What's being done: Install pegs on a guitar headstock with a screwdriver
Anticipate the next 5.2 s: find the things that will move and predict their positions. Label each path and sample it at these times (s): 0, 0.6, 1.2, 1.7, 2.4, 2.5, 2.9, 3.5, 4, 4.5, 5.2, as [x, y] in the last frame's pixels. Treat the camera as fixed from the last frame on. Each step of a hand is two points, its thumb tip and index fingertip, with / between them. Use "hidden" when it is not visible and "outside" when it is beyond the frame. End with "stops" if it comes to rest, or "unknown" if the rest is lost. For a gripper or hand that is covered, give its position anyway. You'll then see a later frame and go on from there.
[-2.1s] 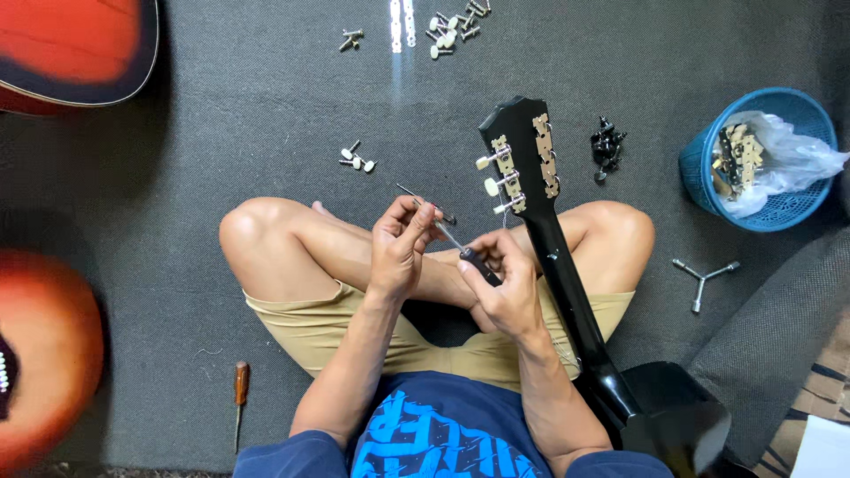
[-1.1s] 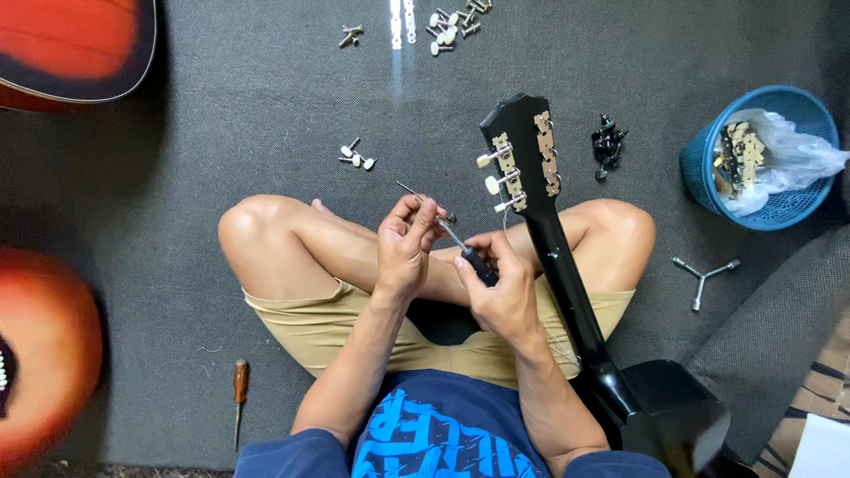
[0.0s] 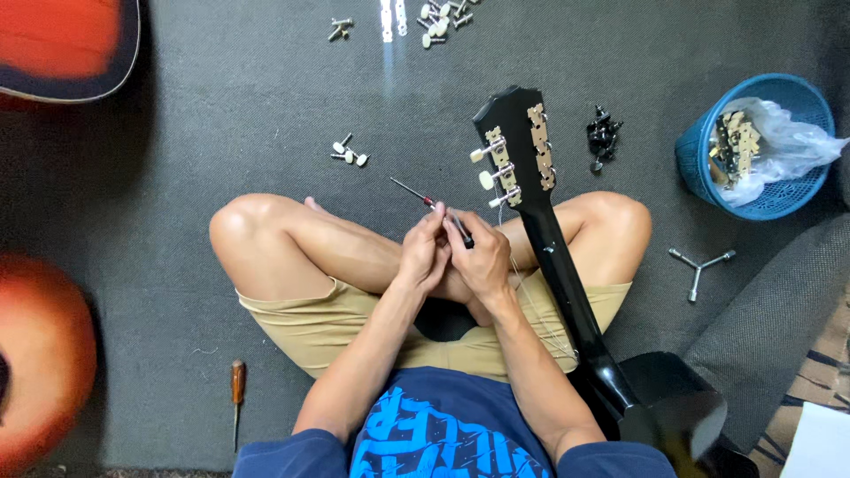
black-handled screwdriver: [460, 230] [529, 264] [590, 245] [587, 246] [555, 229] [553, 227] [561, 218] [566, 206] [559, 216] [560, 216] [625, 225]
black acoustic guitar: [588, 345] [588, 345] [616, 361] [621, 361] [609, 353] [607, 353] [608, 356] [616, 358] [613, 355] [615, 358] [592, 341]
metal tuner post with gear: [442, 215] [460, 201] [495, 197] [499, 197] [511, 200] [510, 200] [510, 202] [511, 198] stops
left hand: [442, 202]/[447, 212] [465, 201]/[463, 190] [508, 182]/[508, 185] [506, 190]/[507, 188] [507, 210]/[502, 184] [506, 210]/[502, 184] [511, 209]/[506, 184] [514, 205]/[506, 177] [514, 206]/[506, 180] [514, 208]/[506, 180] [523, 202]/[508, 182]
right hand: [443, 223]/[444, 211] [498, 239]/[499, 231] [562, 221]/[564, 215] [557, 222]/[560, 218] [517, 204]/[523, 196] [515, 202]/[522, 195] [521, 200]/[529, 196] [520, 195]/[529, 192] [517, 198]/[521, 191] [520, 197]/[526, 192] [616, 206]/[647, 158]

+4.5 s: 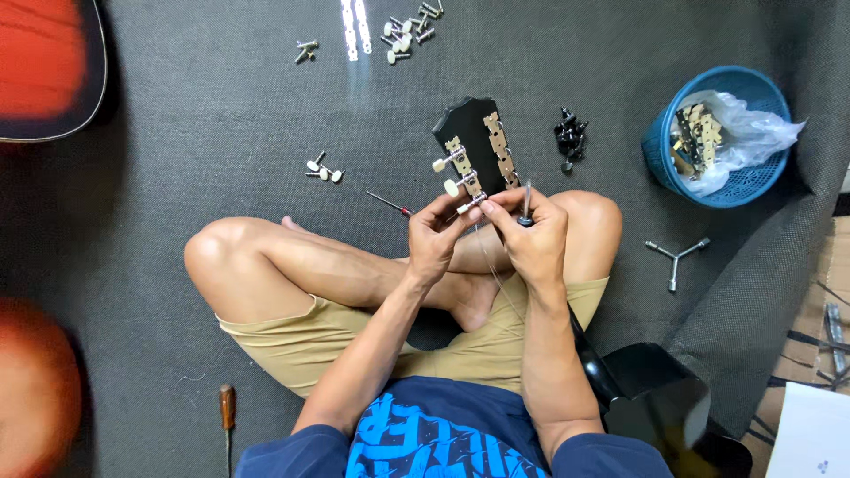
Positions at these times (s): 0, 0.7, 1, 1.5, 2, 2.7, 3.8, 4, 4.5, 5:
black-handled screwdriver: [525, 218] [585, 221] [568, 214] [528, 239] [525, 233] [511, 230] stops
black acoustic guitar: [586, 352] [563, 336] [571, 345] [571, 350] [575, 350] [575, 357] stops
right hand: [485, 201]/[490, 197] [575, 204]/[599, 156] [551, 225]/[549, 177] [523, 246]/[522, 233] [524, 240]/[520, 230] [531, 250]/[509, 243] [518, 251]/[545, 245] [522, 254]/[541, 244] [521, 240]/[530, 234] [513, 246]/[535, 226]

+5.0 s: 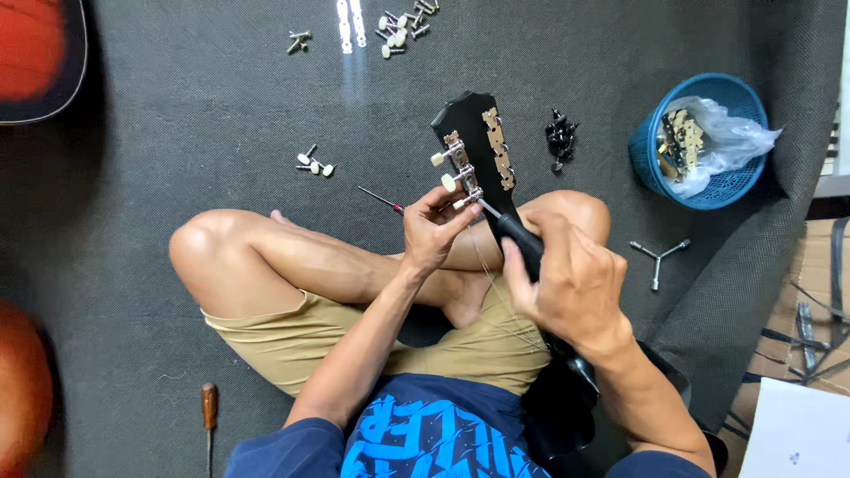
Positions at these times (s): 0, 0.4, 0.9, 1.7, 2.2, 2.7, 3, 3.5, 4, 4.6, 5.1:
black-handled screwdriver: [510, 227] [507, 226] [506, 226] [510, 227] [504, 229] [508, 227] [507, 228] [504, 223] [498, 225] [584, 189] [599, 134]
black acoustic guitar: [566, 355] [565, 358] [566, 357] [568, 359] [567, 360] [563, 352] [566, 352] [567, 349] [567, 355] [565, 344] [570, 336]
right hand: [510, 240]/[532, 220] [512, 244]/[526, 228] [509, 240]/[540, 241] [517, 246]/[531, 231] [504, 244]/[531, 236] [508, 240]/[533, 242] [512, 244]/[517, 235] [519, 236]/[513, 221] [511, 241]/[509, 229] [599, 205]/[598, 182] [610, 141]/[603, 134]

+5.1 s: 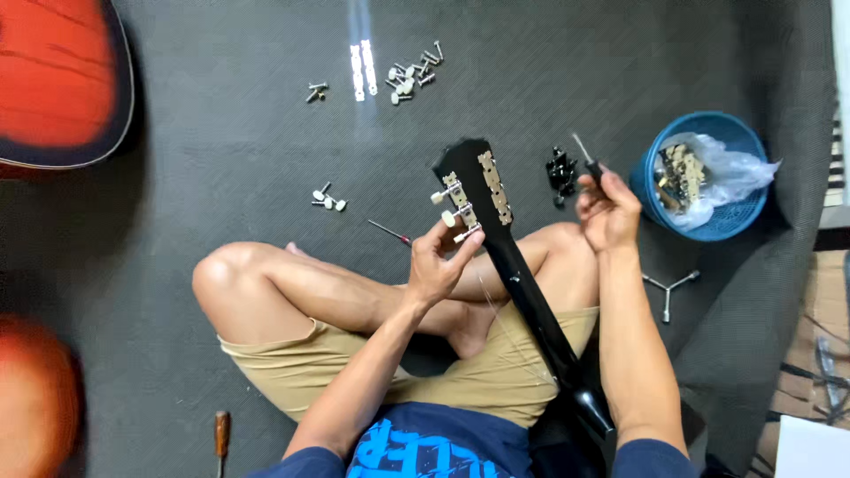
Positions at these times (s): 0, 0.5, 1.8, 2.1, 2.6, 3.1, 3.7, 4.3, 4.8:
black-handled screwdriver: [594, 169] [610, 181] [615, 188] [541, 217] [559, 185] [552, 181] [545, 187] [558, 182] [562, 216]
black acoustic guitar: [566, 365] [564, 362] [550, 352] [550, 352] [550, 352] [555, 348] [551, 342] [550, 342] [544, 340]
tuning peg with white button: [321, 193] [321, 193] [318, 179] [435, 222] [514, 175] [514, 166] [513, 164] [520, 198] [519, 212]
left hand: [481, 235]/[473, 222] [461, 252]/[458, 225] [335, 171]/[331, 158] [429, 226]/[419, 204] [493, 189]/[473, 128] [492, 170]/[489, 134] [495, 173]/[488, 132] [508, 216]/[489, 136] [504, 224]/[487, 142]
right hand: [604, 175]/[598, 168] [600, 181]/[590, 169] [592, 177]/[587, 173] [493, 206]/[491, 188] [507, 177]/[513, 167] [504, 159]/[509, 157] [506, 170]/[512, 144] [517, 191]/[517, 186] [515, 208]/[515, 200]

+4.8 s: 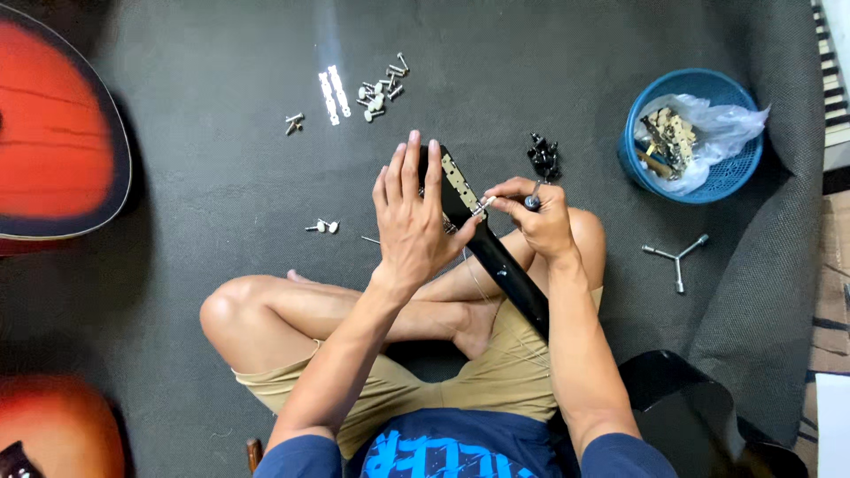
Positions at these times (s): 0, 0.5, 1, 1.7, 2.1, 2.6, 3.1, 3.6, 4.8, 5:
black-handled screwdriver: [533, 200] [530, 207] [526, 210] [520, 196] [545, 193] [506, 162] [504, 179] [535, 184] [455, 321] [454, 319]
black acoustic guitar: [542, 327] [543, 325] [541, 327] [541, 359] stops
tuning peg with white button: [483, 204] [484, 200] [487, 202] [492, 207] [506, 206] [465, 167] [465, 166] hidden [410, 244] [410, 244]
metal tuner post with gear: hidden hidden hidden [287, 127] [288, 126] [331, 183] [371, 248] [379, 252] [388, 310] [389, 308]
left hand: [476, 218]/[437, 143] [470, 212]/[443, 138] [477, 223]/[439, 150] [276, 154]/[274, 150] [294, 135]/[287, 133] [337, 182]/[333, 168] [376, 250]/[374, 237] [383, 254]/[376, 242] [389, 309]/[393, 301] [389, 308]/[392, 299]
right hand: [487, 201]/[485, 193] [482, 204]/[482, 185] [481, 210]/[484, 181] [488, 197]/[481, 194] [509, 192]/[503, 184] [466, 160]/[465, 154] [463, 168]/[469, 135] [496, 166]/[498, 153] [457, 329]/[452, 314] [456, 326]/[449, 311]

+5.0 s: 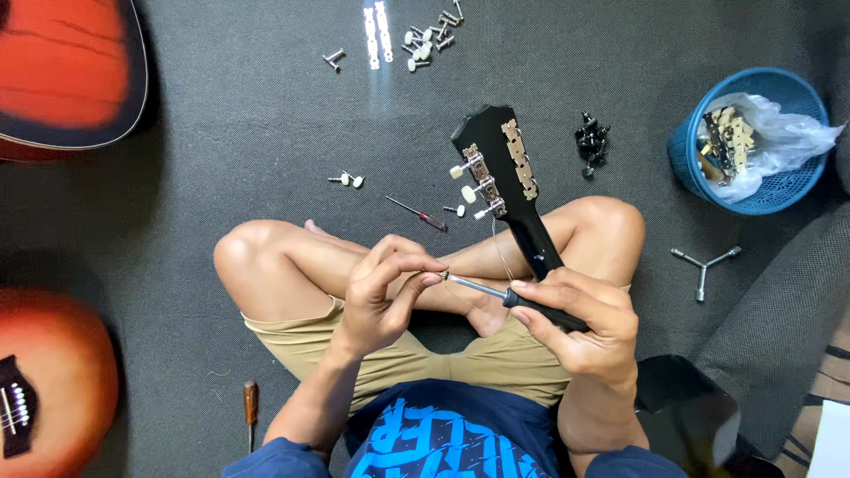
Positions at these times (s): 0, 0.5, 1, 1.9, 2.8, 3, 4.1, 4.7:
black-handled screwdriver: [511, 297] [501, 281] [493, 272] [486, 272] [483, 270] [477, 264] [481, 286] [614, 233]
metal tuner post with gear: [441, 275] [436, 262] [433, 257] [427, 254] [424, 252] [429, 253] [454, 259] hidden
left hand: [436, 274]/[442, 265] [432, 258]/[436, 254] [428, 248]/[425, 262] [434, 231]/[406, 268] [435, 224]/[415, 272] [443, 220]/[426, 272] [457, 228]/[456, 280] [445, 200]/[444, 213]
right hand: [513, 304]/[508, 288] [500, 289]/[496, 271] [494, 280]/[487, 264] [490, 277]/[481, 266] [479, 276]/[473, 262] [485, 268]/[480, 268] [453, 269]/[455, 268] [572, 207]/[585, 207]

